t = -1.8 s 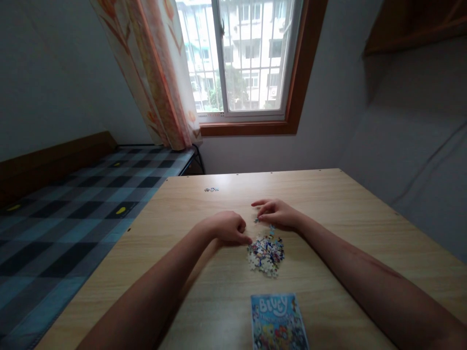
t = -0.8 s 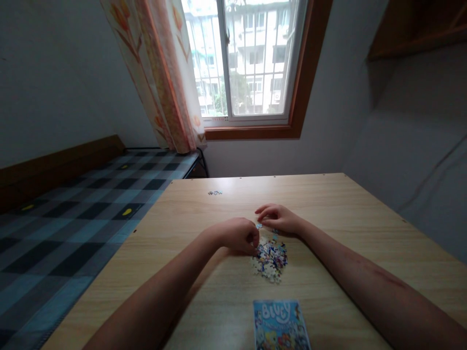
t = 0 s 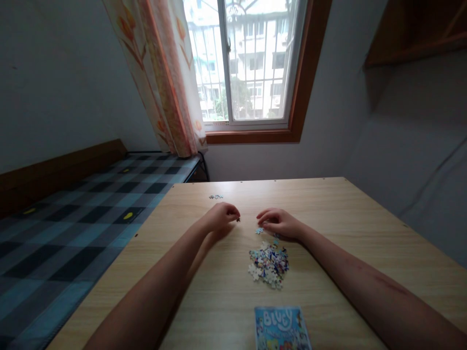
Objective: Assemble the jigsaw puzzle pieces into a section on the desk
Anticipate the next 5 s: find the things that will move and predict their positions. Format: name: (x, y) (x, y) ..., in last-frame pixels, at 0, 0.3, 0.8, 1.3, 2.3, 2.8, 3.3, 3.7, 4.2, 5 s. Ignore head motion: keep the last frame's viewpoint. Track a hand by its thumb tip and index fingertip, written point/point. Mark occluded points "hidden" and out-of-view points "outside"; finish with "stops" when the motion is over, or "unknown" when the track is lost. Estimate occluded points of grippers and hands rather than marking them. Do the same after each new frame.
light blue puzzle piece: (260, 231) (259, 231) (255, 226) (254, 221) stops
left hand: (239, 219)/(240, 221) (231, 210)/(232, 209) (235, 213)/(236, 215) (229, 211)/(231, 212) (239, 216)/(243, 213) (254, 230)/(252, 235) (225, 209)/(226, 210) (219, 205)/(216, 199) (228, 206)/(221, 196) unknown
right hand: (262, 227)/(258, 226) (263, 229)/(257, 229) (263, 228)/(254, 226) (266, 220)/(258, 223) (267, 218)/(257, 218) (267, 216)/(258, 217) (270, 213)/(262, 214) (269, 213)/(261, 215) stops

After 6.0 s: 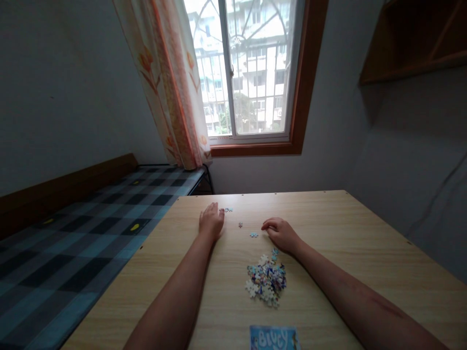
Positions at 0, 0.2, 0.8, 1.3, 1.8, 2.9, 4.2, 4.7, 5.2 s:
dark pinkish puzzle piece: (240, 225) (240, 225) (240, 225) (240, 225) (240, 225) (240, 225) hidden (240, 225) (211, 212)
left hand: (222, 212)/(218, 205) (214, 216)/(214, 210) (237, 216)/(233, 211) (231, 217)/(225, 211) (231, 217)/(228, 212) (222, 216)/(219, 210) (251, 234)/(254, 233) (241, 226)/(243, 227) (211, 214)/(212, 212)

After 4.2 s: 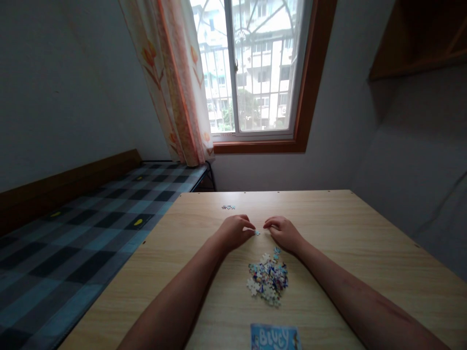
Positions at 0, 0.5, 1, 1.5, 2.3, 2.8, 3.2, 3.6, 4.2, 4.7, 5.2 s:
dark pinkish puzzle piece: hidden (241, 222) (213, 209) (216, 209) stops
light blue puzzle piece: (258, 233) (258, 233) (258, 233) (258, 233) (258, 233) (258, 233) (258, 233) (258, 233) (230, 219) (213, 209) (215, 208)
left hand: (253, 232)/(255, 231) (243, 223)/(244, 224) (213, 211)/(214, 208) (212, 208)/(214, 207) (218, 211)/(219, 209) (218, 211)/(219, 209) (218, 211)/(219, 208) (251, 229)/(252, 227) (211, 221)/(217, 221) (211, 209)/(212, 212) (215, 210)/(215, 215)

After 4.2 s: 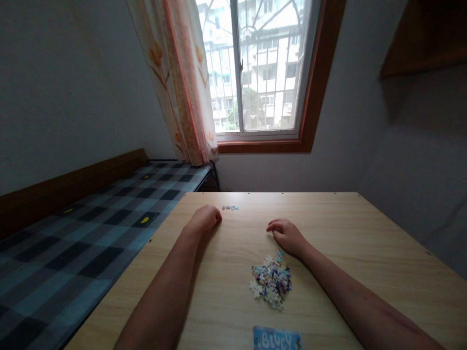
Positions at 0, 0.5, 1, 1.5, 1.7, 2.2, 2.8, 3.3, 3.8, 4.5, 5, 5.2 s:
light blue puzzle piece: (233, 219) (217, 209) stops
left hand: (215, 220)/(221, 221) (216, 209)/(216, 212) (219, 210)/(219, 215) (219, 209)/(220, 214) (220, 209)/(221, 214) (219, 209)/(220, 212) (218, 209)/(219, 209) (218, 208)/(219, 209) (203, 203)/(207, 202) (216, 209)/(219, 207) stops

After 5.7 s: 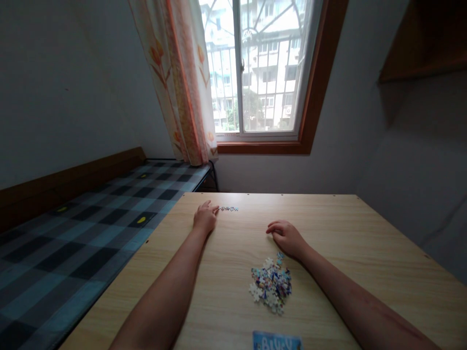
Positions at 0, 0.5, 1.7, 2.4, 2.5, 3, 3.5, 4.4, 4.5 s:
blue patterned puzzle piece: (279, 256) (279, 256) (272, 239) hidden hidden hidden (272, 235) stops
blue puzzle piece with white back: hidden hidden hidden (268, 261) (267, 258) (266, 249) (264, 243) hidden hidden
left hand: (216, 210)/(218, 208) (219, 215)/(220, 220) (256, 243)/(244, 246) (266, 265)/(251, 258) (265, 266)/(251, 259) (265, 245)/(259, 241) (263, 246)/(263, 242) (216, 217)/(217, 220) (216, 217)/(217, 220)
right hand: (275, 234)/(266, 235) (274, 235)/(266, 234) (274, 248)/(265, 234) (269, 257)/(260, 233) (269, 252)/(260, 232) (271, 232)/(263, 229) (271, 228)/(269, 235) (278, 224)/(277, 231) (278, 224)/(278, 231)

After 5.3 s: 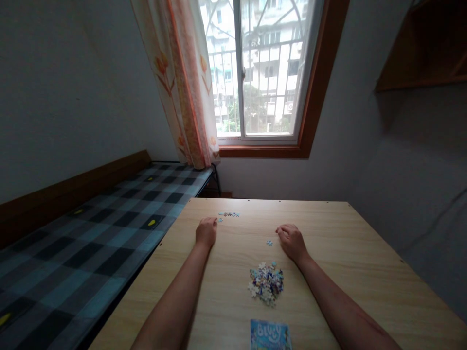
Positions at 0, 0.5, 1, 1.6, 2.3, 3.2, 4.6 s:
left hand: (215, 222)/(217, 219) (220, 224)/(221, 222) (218, 223)/(219, 219) (219, 222)/(220, 220) (219, 223)/(220, 220) (249, 250)/(239, 253) (252, 271)/(243, 260)
right hand: (279, 229)/(276, 234) (279, 229)/(277, 235) (280, 230)/(277, 235) (281, 230)/(278, 236) (282, 230)/(278, 235) (264, 267)/(263, 263) (267, 252)/(265, 252)

